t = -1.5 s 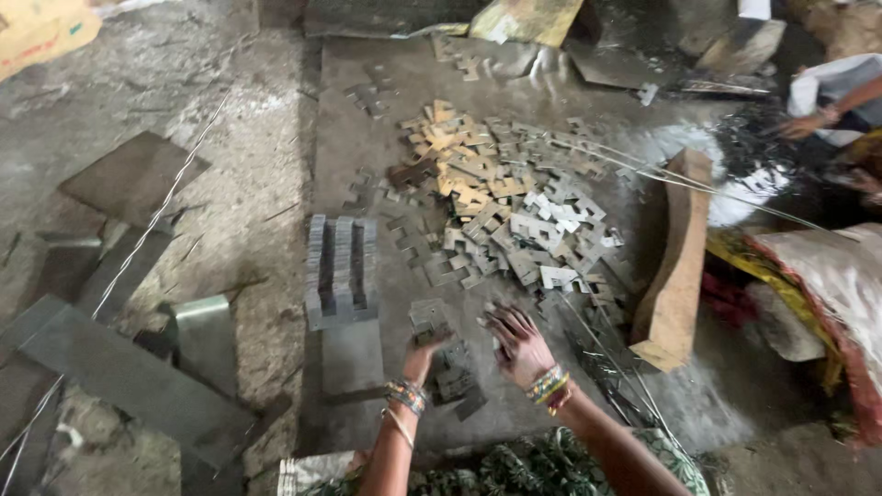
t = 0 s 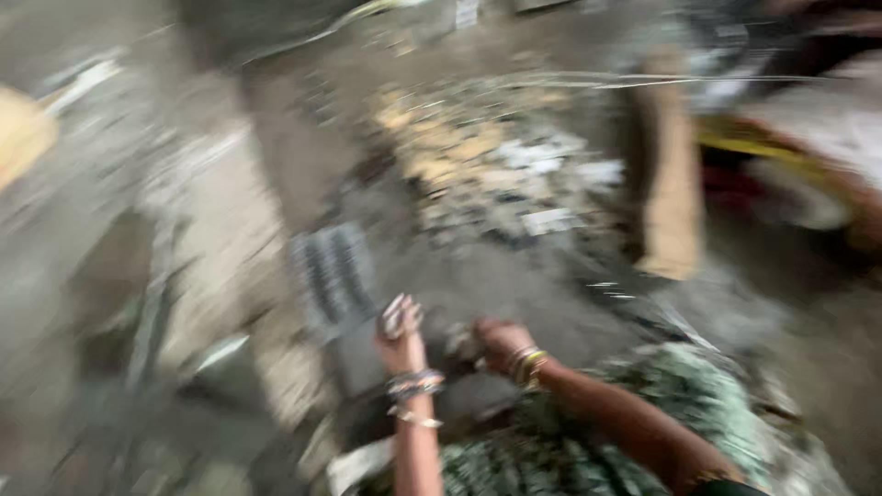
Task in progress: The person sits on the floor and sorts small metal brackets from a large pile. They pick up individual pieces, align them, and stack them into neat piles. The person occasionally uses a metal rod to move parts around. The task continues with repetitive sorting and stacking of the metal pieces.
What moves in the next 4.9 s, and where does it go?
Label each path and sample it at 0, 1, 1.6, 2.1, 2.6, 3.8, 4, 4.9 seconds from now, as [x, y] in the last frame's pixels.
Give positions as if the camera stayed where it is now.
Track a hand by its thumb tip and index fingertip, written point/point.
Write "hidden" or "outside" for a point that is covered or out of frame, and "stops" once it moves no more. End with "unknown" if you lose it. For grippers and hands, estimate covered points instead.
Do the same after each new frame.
bent V-shaped metal rod: [659, 317] [659, 317] [621, 269] [560, 176] [518, 273] [599, 222] stops
stack of E-shaped metal plates: hidden hidden hidden hidden hidden [455, 368] [446, 346] [406, 323]
small bunch of grey metal plates: [466, 344] [422, 243] hidden hidden hidden hidden hidden hidden
left hand: [407, 306]/[399, 294] [269, 353]/[284, 338] [336, 310]/[338, 305] [354, 301]/[358, 297] [360, 295]/[363, 293] [451, 338]/[436, 329] [440, 335]/[425, 330] [416, 345]/[401, 330]
right hand: [486, 354]/[474, 321] [423, 268]/[412, 231] [670, 325]/[680, 313] [542, 192]/[552, 195] [499, 343]/[513, 312] [496, 282]/[490, 270] [519, 285]/[497, 269] [525, 302]/[507, 274]

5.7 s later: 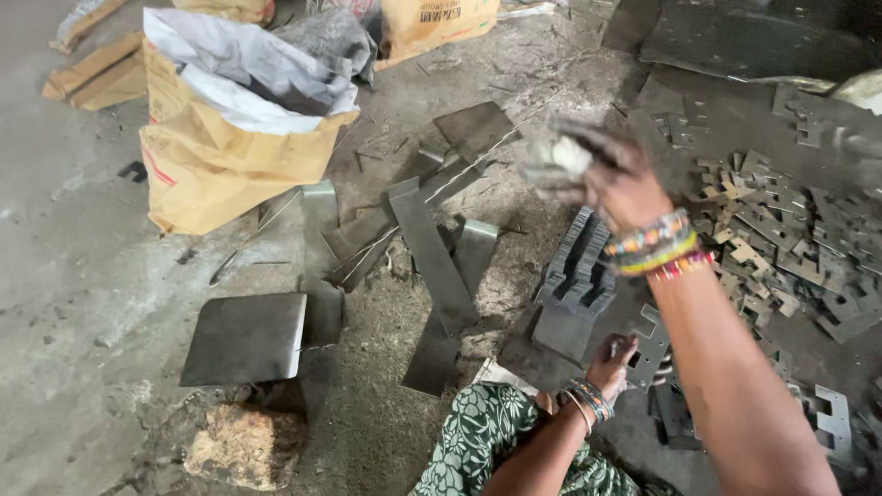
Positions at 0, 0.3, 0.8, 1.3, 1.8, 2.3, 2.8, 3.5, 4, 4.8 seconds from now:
stack of E-shaped metal plates: [648, 344] [656, 348] [658, 367] [652, 374] [656, 383] [652, 370] [649, 372] [640, 371] [644, 371] [653, 374]
left hand: [640, 333]/[637, 335] [650, 353]/[641, 330] [652, 378]/[669, 357] [652, 358]/[653, 358] [658, 349]/[656, 347] [658, 357]/[654, 353] [641, 372]/[667, 352] [632, 332]/[627, 333] [620, 329]/[646, 343] [644, 336]/[682, 359]
right hand: [586, 174]/[569, 147] [767, 337]/[773, 314] [773, 398]/[750, 358] [750, 388]/[740, 347] [757, 413]/[751, 388] [757, 430]/[742, 406] [661, 380]/[661, 344] [711, 376]/[757, 366] [705, 379]/[769, 370] [742, 381]/[748, 362]

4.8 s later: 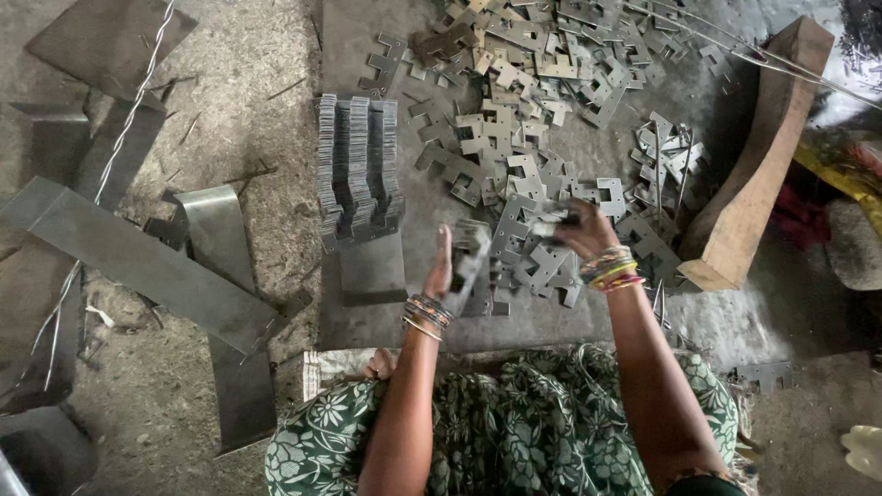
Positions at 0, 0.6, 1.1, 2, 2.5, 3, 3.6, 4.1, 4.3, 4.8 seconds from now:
left hand: [444, 227]/[486, 231] [452, 229]/[456, 222] [449, 234]/[460, 229] [430, 229]/[461, 231] [445, 227]/[459, 227] [429, 238]/[445, 213] [441, 230]/[461, 224] [455, 238]/[461, 222] [441, 232]/[452, 212] [436, 224]/[448, 214]
right hand: [540, 227]/[540, 203] [532, 236]/[544, 215] [508, 224]/[521, 209] [523, 174]/[546, 154] [518, 201]/[515, 181] [539, 207]/[532, 180] [533, 209]/[529, 183] [509, 278]/[475, 266] [496, 275]/[470, 262] [524, 258]/[502, 238]

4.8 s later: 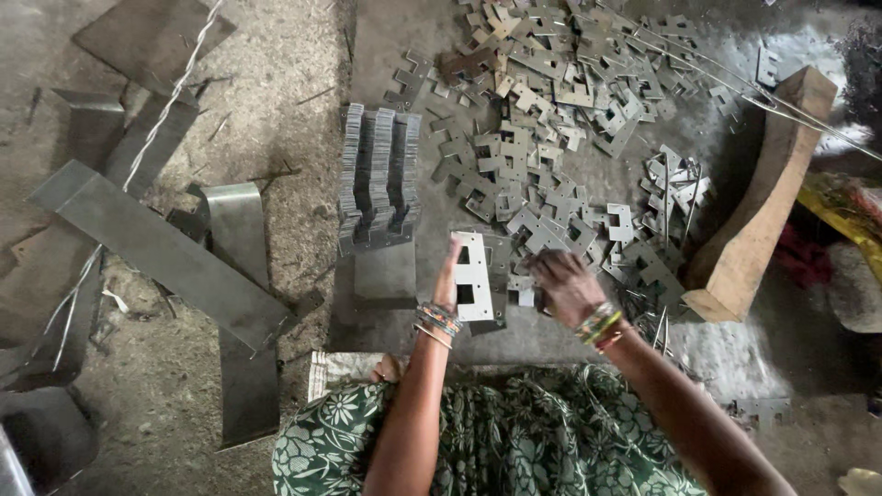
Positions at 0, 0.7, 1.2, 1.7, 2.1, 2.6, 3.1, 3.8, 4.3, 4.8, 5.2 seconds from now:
left hand: [451, 236]/[463, 227] [472, 244]/[475, 236] [463, 244]/[463, 246] [470, 249]/[474, 247] [482, 256]/[498, 244] [449, 233]/[453, 225] [468, 249]/[487, 242] [469, 238]/[475, 229] [471, 236]/[485, 230] [480, 254]/[496, 255] [478, 254]/[498, 254]
right hand: [535, 275]/[516, 254] [547, 254]/[549, 215] [528, 234]/[530, 213] [557, 243]/[570, 238] [564, 245]/[562, 218] [549, 264]/[536, 250] [568, 282]/[592, 260] [565, 267]/[596, 251] [567, 265]/[570, 258] [556, 302]/[558, 294] [545, 250]/[569, 224]

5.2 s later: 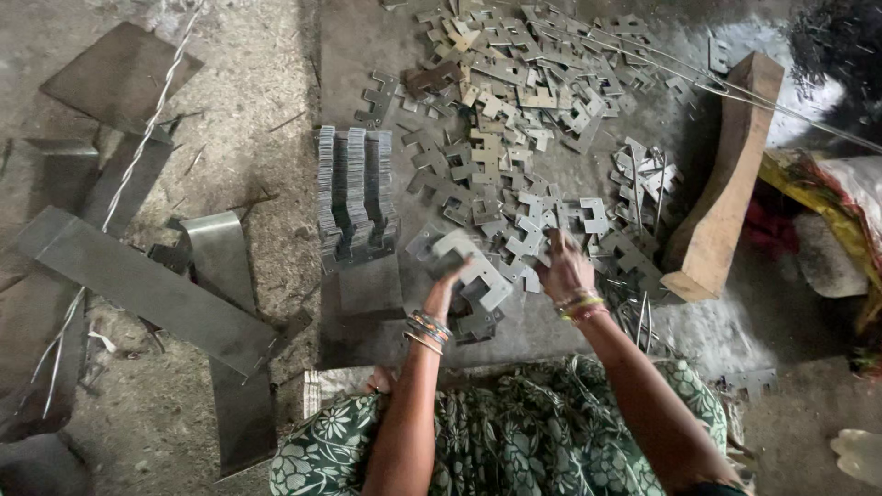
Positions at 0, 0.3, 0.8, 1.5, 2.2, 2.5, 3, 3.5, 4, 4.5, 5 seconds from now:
stack of E-shaped metal plates: [464, 280] [461, 280] [465, 280] [461, 282] [490, 299] [493, 295] [491, 300] [492, 309] [485, 306] [489, 306] [482, 316]
left hand: [459, 260]/[479, 259] [461, 257]/[478, 261] [457, 251]/[469, 244] [472, 267]/[474, 252] [463, 312]/[473, 279] [459, 304]/[468, 273] [461, 307]/[471, 274] [474, 321]/[477, 277] [467, 332]/[460, 279] [465, 327]/[466, 281] [461, 328]/[474, 291]
right hand: [521, 250]/[541, 223] [513, 247]/[540, 219] [518, 270]/[521, 239] [514, 271]/[513, 241] [515, 315]/[552, 261] [506, 316]/[527, 267] [498, 320]/[534, 265] [501, 321]/[515, 284] [514, 318]/[520, 289] [519, 320]/[527, 277] [482, 332]/[489, 292]

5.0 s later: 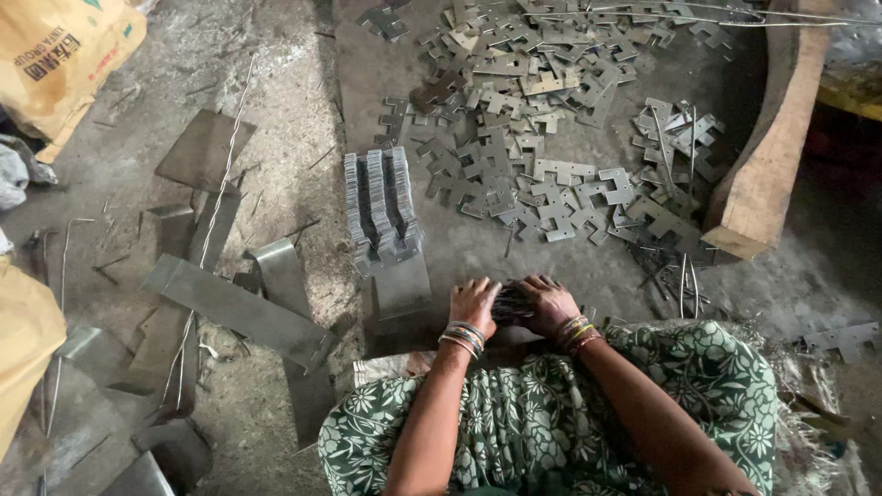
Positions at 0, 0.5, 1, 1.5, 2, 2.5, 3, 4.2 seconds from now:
stack of E-shaped metal plates: [510, 302] [500, 303] [499, 295] [498, 295] [501, 300] [502, 299] [505, 299] [384, 288]
left hand: [493, 316]/[499, 279] [470, 261]/[471, 263] [460, 255]/[463, 242] [471, 262]/[453, 259] [475, 270]/[453, 262] [484, 262]/[466, 260] [469, 251]/[482, 252] [320, 239]/[335, 242]
right hand: [511, 317]/[512, 278] [514, 318]/[512, 282] [519, 314]/[524, 255] [519, 312]/[517, 270] [522, 318]/[519, 276] [523, 316]/[520, 260] [523, 310]/[529, 256] [395, 293]/[385, 267]

